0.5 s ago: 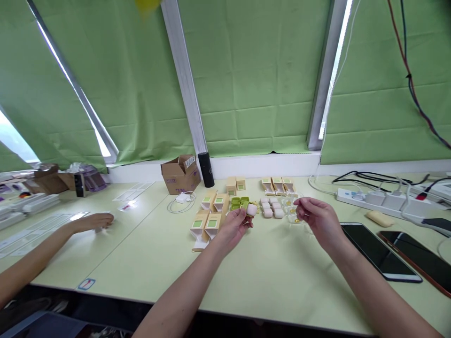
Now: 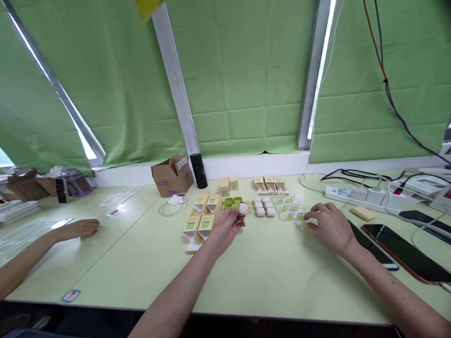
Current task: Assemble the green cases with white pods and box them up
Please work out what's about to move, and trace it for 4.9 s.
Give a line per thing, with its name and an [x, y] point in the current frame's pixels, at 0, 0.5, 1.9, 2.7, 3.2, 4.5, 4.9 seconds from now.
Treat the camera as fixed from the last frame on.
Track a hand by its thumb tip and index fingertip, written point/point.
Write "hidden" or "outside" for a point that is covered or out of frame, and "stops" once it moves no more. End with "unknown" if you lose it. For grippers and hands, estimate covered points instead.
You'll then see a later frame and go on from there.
green lid with white pod: [242, 209] [242, 209] [232, 199] [242, 204] [249, 209] [250, 211] [252, 212]
clear plastic case: [306, 224] [291, 230] [249, 230] [256, 214] stops
left hand: [236, 208]/[241, 211] [236, 208]/[241, 211] [231, 199]/[229, 199] [241, 205]/[241, 206] [248, 210]/[248, 208] [254, 215]/[249, 209] [254, 213]/[249, 207]
right hand: [311, 221]/[305, 221] [298, 240]/[290, 224] [253, 240]/[247, 222] [261, 213]/[258, 209] [259, 217]/[259, 209] stops

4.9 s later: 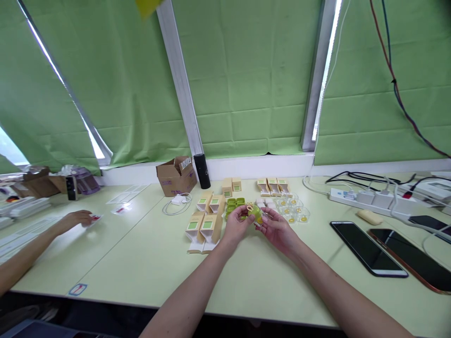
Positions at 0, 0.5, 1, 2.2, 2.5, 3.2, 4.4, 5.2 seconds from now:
green lid with white pod: [254, 213] [258, 211] [258, 209] [265, 207] [261, 208] [258, 214] [257, 226] [258, 227]
clear plastic case: [259, 217] [260, 215] [259, 213] [267, 211] [264, 212] [260, 214] [258, 232] [258, 235]
left hand: [256, 214]/[252, 208] [254, 216]/[249, 206] [259, 220]/[254, 204] [254, 213]/[249, 204] [253, 213]/[250, 206] [263, 225]/[256, 207] [262, 240]/[260, 224] [257, 214]/[257, 209]
right hand: [262, 218]/[262, 210] [264, 216]/[264, 204] [263, 214]/[262, 205] [272, 209]/[263, 211] [271, 207]/[264, 209] [265, 218]/[266, 204] [272, 206]/[275, 211] [275, 215]/[280, 222]

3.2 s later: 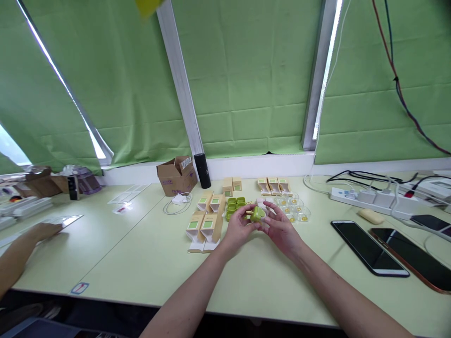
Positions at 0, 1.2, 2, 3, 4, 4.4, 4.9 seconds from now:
green lid with white pod: [258, 213] [258, 225] stops
clear plastic case: [260, 213] [258, 231] [258, 235] stops
small tan box with green label: [264, 186] [264, 186] [264, 186] [263, 184] [250, 173] [266, 182] [266, 191]
left hand: [263, 224]/[256, 206] [262, 239]/[261, 223] [257, 214]/[257, 208] [271, 195]/[269, 198] [250, 201]/[258, 189] [247, 220]/[261, 210] [246, 216]/[247, 203]
right hand: [265, 217]/[266, 204] [272, 206]/[275, 210] [275, 214]/[280, 221] [269, 224]/[272, 227] [280, 209]/[277, 213] [270, 191]/[269, 188] [263, 200]/[266, 192]

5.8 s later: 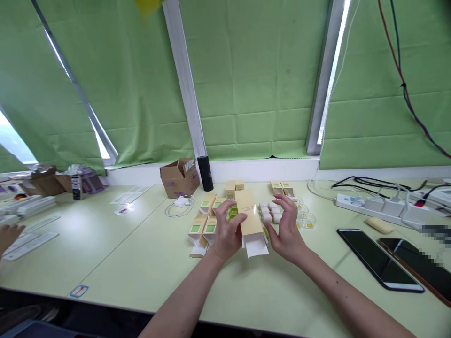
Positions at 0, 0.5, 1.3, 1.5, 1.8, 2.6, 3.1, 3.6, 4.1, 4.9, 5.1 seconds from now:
small tan box with green label: [249, 218] [241, 206] [255, 212] [255, 212] [255, 212] [256, 211] [255, 216] stops
left hand: [243, 220]/[246, 216] [248, 220]/[241, 206] [252, 216]/[240, 197] [251, 216]/[241, 199] unknown
right hand: [267, 222]/[272, 202] [266, 230]/[272, 209] [263, 229]/[258, 212] [264, 228]/[257, 212] unknown

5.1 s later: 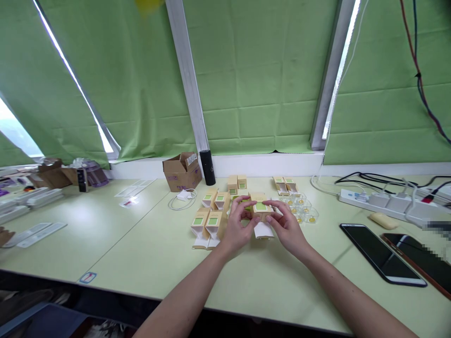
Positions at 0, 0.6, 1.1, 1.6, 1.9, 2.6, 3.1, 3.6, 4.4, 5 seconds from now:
small tan box with green label: [261, 210] [264, 209] [261, 209] [259, 206] [258, 205] [258, 203] [259, 204] [259, 204] [259, 204] [257, 198]
left hand: [259, 217]/[258, 204] [264, 234]/[259, 198] [264, 225]/[256, 197] [259, 218]/[254, 199] [257, 217]/[253, 200] [257, 215]/[253, 201] [259, 218]/[254, 201] [259, 217]/[254, 202] [259, 216]/[254, 204] [254, 212]/[254, 197]
right hand: [266, 214]/[264, 205] [268, 212]/[268, 201] [272, 212]/[266, 201] [270, 215]/[263, 203] [270, 216]/[262, 204] [266, 219]/[262, 205] [266, 218]/[262, 205] [265, 216]/[263, 205] [266, 214]/[262, 206] [270, 213]/[267, 195]

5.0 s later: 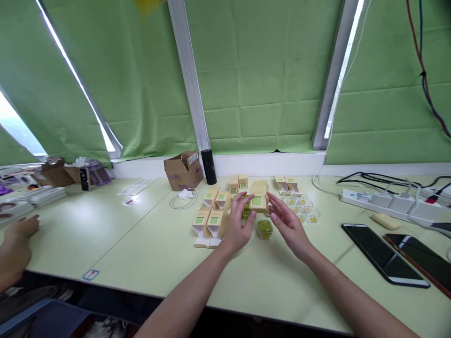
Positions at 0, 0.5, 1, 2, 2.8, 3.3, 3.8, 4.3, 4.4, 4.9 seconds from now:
green lid with white pod: [265, 226] [265, 226] [265, 226] [271, 222] [275, 210] [275, 203] [272, 204] [279, 203] [279, 204] [270, 210]
clear plastic case: [265, 234] [265, 234] [265, 234] [271, 230] [272, 215] [271, 208] [269, 209] [276, 206] [275, 207] [267, 214]
small tan box with green label: [259, 197] [252, 197] [246, 198] [256, 226] [256, 226] [260, 230] stops
left hand: [255, 211]/[255, 197] [251, 207]/[250, 195] [246, 204]/[239, 194] [253, 232]/[253, 208] [252, 214]/[258, 211] [254, 214]/[258, 204] [253, 218]/[259, 203] [247, 225]/[258, 204] stops
right hand: [271, 213]/[268, 195] [269, 222]/[269, 194] [266, 222]/[266, 200] [274, 230]/[270, 219] [273, 214]/[273, 208] [276, 209]/[274, 199] [274, 208]/[273, 200] [280, 204]/[279, 199] [280, 204]/[278, 200] [270, 215]/[269, 203]

